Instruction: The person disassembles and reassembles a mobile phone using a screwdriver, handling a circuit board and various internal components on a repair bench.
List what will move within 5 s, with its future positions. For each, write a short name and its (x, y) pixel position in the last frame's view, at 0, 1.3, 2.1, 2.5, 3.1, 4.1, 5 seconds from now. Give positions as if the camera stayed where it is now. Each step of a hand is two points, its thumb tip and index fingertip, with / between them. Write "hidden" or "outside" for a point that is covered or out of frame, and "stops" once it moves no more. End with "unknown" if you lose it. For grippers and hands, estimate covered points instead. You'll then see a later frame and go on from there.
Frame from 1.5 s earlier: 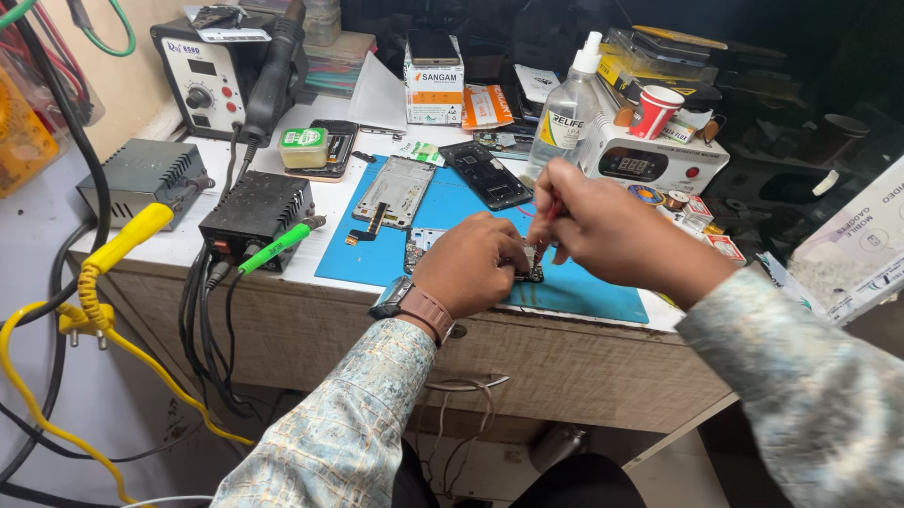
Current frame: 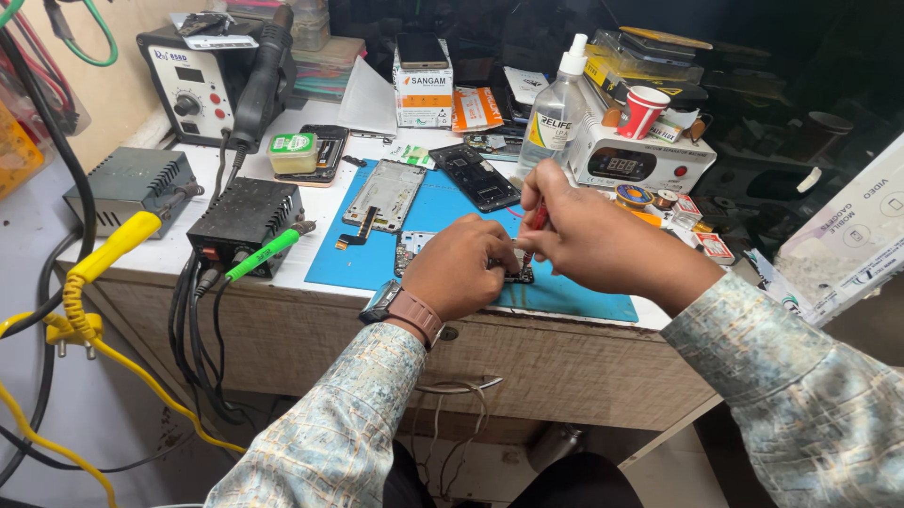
red precision screwdriver: (535, 226) hidden (655, 201) (657, 211) (579, 247) (521, 214) (517, 204)
left hand: (497, 271)/(510, 275) (497, 275)/(504, 272) (487, 249)/(499, 254) (486, 252)/(498, 257) (483, 251)/(495, 259) (469, 240)/(484, 241) (473, 235)/(483, 227)
right hand: (525, 237)/(537, 208) (519, 217)/(543, 193) (654, 192)/(687, 175) (631, 208)/(682, 186) (579, 260)/(572, 246) (510, 227)/(521, 235) (507, 219)/(507, 222)

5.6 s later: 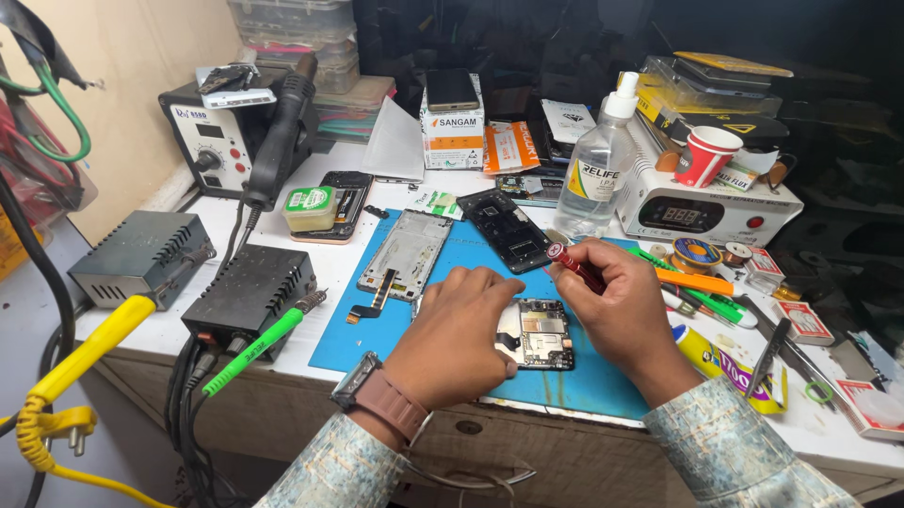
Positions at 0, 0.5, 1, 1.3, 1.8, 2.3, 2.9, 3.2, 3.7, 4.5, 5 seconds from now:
red precision screwdriver: (572, 262) (584, 259) (582, 255) (567, 269) (576, 281) (564, 300) (561, 298) (553, 300) (538, 302) (529, 283) (527, 282)
left hand: (507, 365)/(519, 286) (502, 359)/(527, 293) (503, 362)/(525, 300) (506, 368)/(520, 324) (505, 368)/(517, 324) (502, 368)/(513, 324) (503, 362)/(522, 343) (513, 357)/(500, 291) (512, 361)/(499, 295) (511, 360)/(497, 303) (512, 359)/(497, 305)
right hand: (553, 271)/(557, 274) (563, 265)/(564, 267) (563, 263)/(563, 271) (539, 284)/(541, 290) (535, 292)/(536, 290) (526, 299)/(526, 292) (532, 296)/(536, 292) (527, 309)/(522, 300) (534, 314)/(528, 301) (523, 298)/(524, 290) (515, 299)/(527, 295)

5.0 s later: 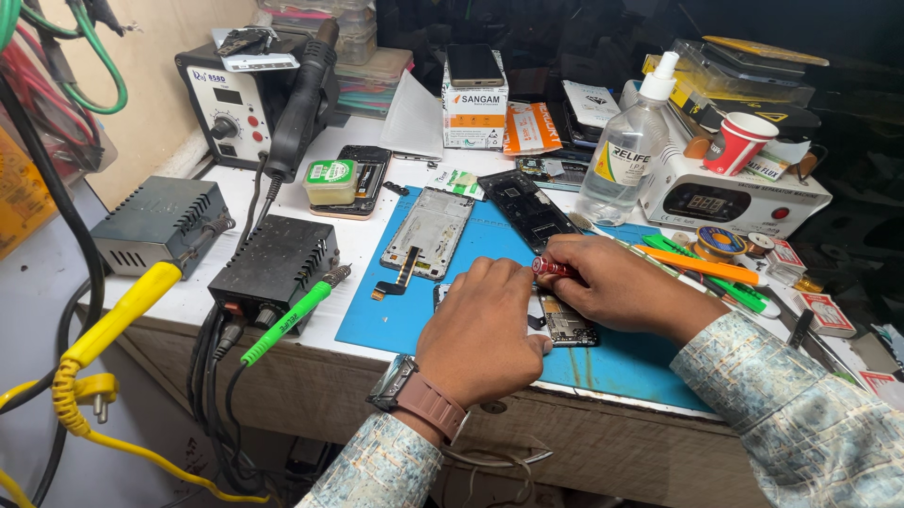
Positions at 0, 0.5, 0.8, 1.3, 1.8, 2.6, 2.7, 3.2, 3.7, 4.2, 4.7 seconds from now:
red precision screwdriver: (555, 267) (557, 271) (574, 258) (601, 225) (586, 231) (578, 232) (576, 232) (563, 233) (550, 233) stops
left hand: (541, 343)/(526, 288) (539, 341)/(528, 291) (541, 340)/(528, 280) (543, 342)/(541, 288) (548, 344)/(544, 309) stops
right hand: (543, 283)/(554, 279) (550, 286)/(546, 280) (564, 272)/(554, 258) (596, 201)/(594, 174) (583, 213)/(580, 193) (575, 211)/(571, 194) (574, 211)/(568, 193) (560, 221)/(556, 206) (526, 236)/(554, 212) (527, 238)/(543, 215) (523, 237)/(552, 208)

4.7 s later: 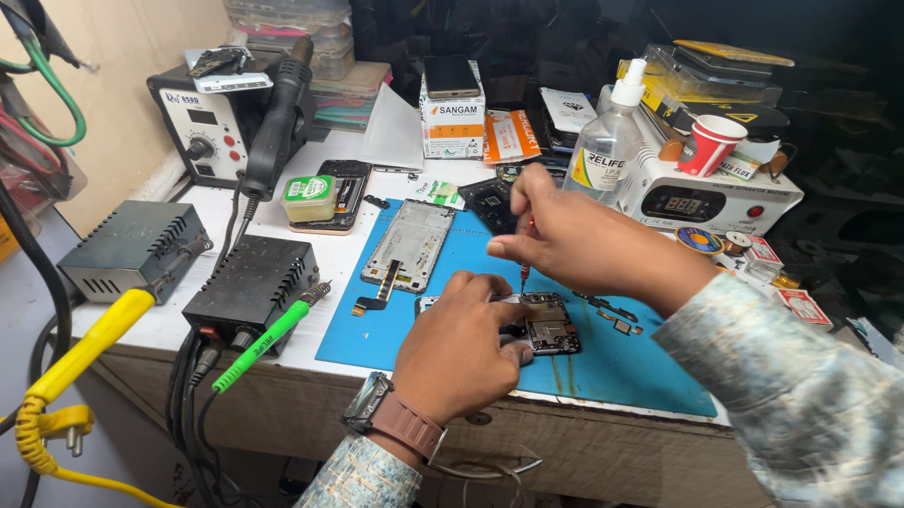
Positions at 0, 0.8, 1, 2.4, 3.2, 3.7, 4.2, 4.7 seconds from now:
red precision screwdriver: (527, 240) (540, 247) (541, 246) (686, 335) (603, 276) (508, 265) (671, 250) hidden
phone frame with circuit board: (501, 323) (505, 323) (505, 324) (506, 336) (494, 345) (454, 327) (483, 299) (550, 269)
left hand: (531, 353)/(532, 319) (532, 352)/(529, 321) (530, 351)/(529, 316) (532, 363)/(525, 300) (497, 367)/(481, 297) (449, 312)/(437, 289) (472, 291)/(460, 263) (537, 268)/(525, 232)
right hand: (502, 248)/(529, 218) (514, 241)/(540, 210) (532, 250)/(529, 221) (678, 340)/(674, 331) (591, 281)/(597, 278) (522, 278)/(521, 273) (692, 263)/(680, 252) (608, 220)/(590, 204)

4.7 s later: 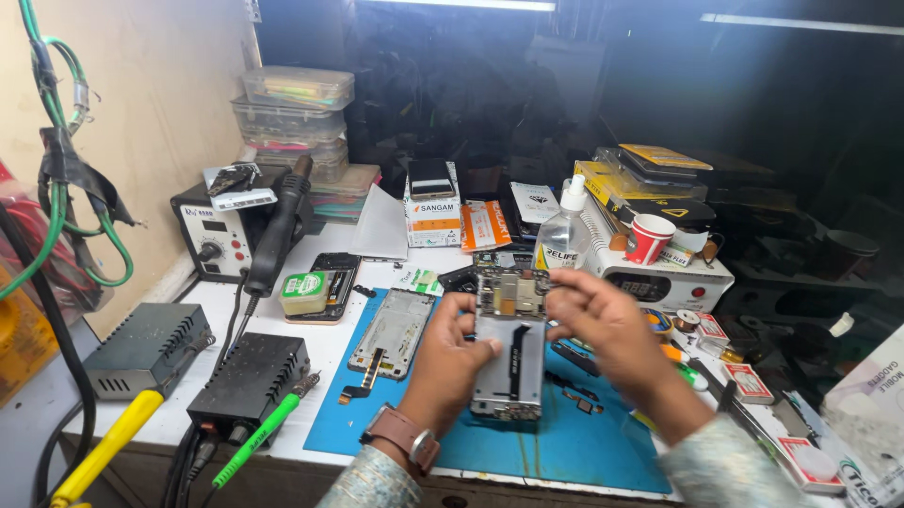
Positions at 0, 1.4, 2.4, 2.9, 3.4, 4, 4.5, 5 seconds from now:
phone frame with circuit board: (508, 343) (525, 330) (520, 312) (524, 309) (492, 295) (495, 302) (499, 307) (504, 284)
toothbrush: (584, 338) (584, 338) (584, 338) (584, 338) (584, 338) (574, 311) (531, 272) (523, 290)
left hand: (498, 342)/(487, 310) (521, 285)/(523, 286) (513, 286)/(517, 273) (517, 289)/(517, 271) (482, 268)/(484, 243) (485, 271)/(483, 247) (492, 273)/(485, 248) (503, 296)/(495, 245)
right hand: (553, 301)/(540, 286) (551, 274)/(539, 282) (553, 267)/(540, 262) (586, 254)/(550, 255) (614, 263)/(614, 256) (578, 308)/(586, 306) (527, 300)/(542, 284) (535, 311)/(544, 289)

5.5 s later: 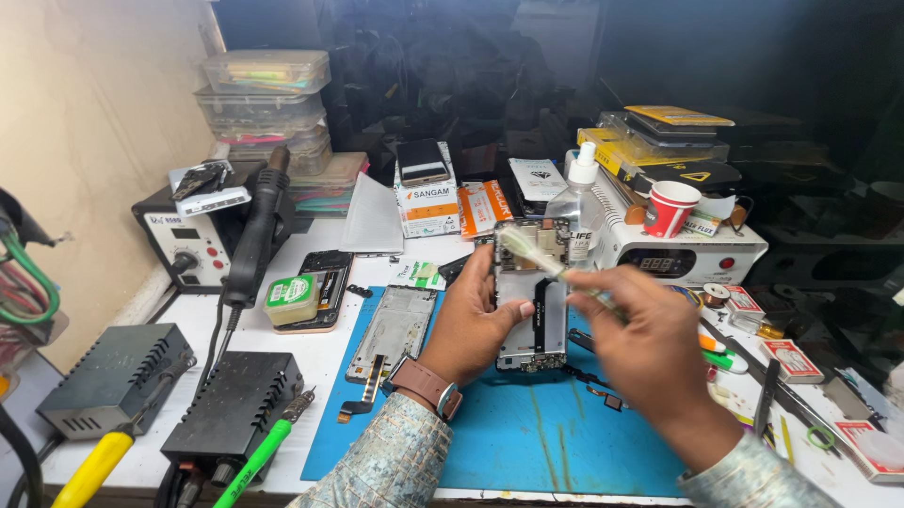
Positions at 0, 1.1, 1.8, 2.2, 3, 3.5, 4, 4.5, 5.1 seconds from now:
toothbrush: (572, 278) (607, 299) (567, 278) (595, 288) (611, 248) (630, 244) (621, 240) (616, 261) (612, 281)
right hand: (580, 291)/(579, 266) (592, 315)/(598, 297) (577, 290)/(585, 269) (606, 300)/(610, 281) (599, 273)/(601, 257) (618, 274)/(625, 260) (607, 269)/(615, 252) (603, 291)/(607, 273) (619, 282)/(626, 270)

